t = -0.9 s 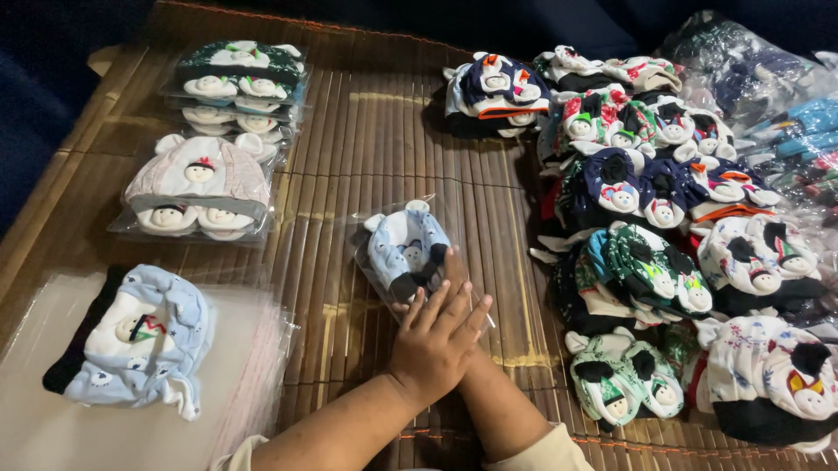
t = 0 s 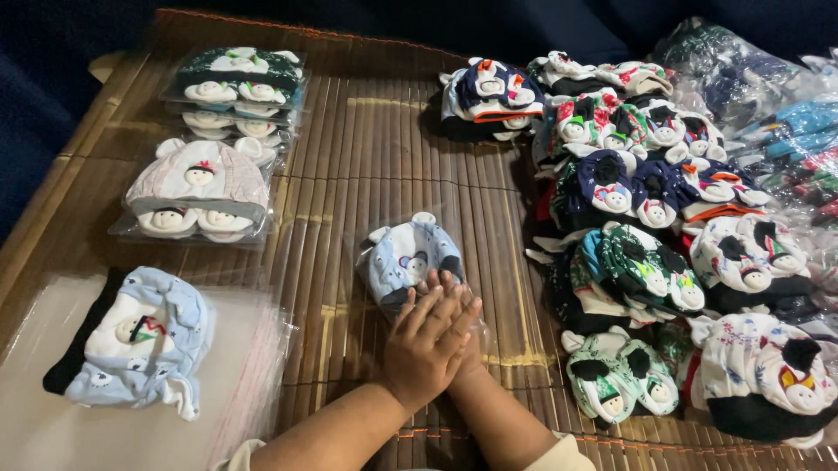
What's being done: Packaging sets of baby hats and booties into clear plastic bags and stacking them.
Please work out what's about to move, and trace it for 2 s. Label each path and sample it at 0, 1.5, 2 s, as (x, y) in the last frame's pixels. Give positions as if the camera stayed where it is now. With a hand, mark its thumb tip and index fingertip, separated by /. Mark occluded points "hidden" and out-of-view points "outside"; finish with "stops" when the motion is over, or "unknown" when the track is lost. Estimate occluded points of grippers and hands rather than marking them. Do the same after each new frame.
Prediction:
left hand: (468, 336)/(476, 301) (383, 298)/(376, 268) (369, 286)/(350, 258)
right hand: (417, 304)/(417, 275) (461, 414)/(440, 368) (475, 269)/(477, 271)

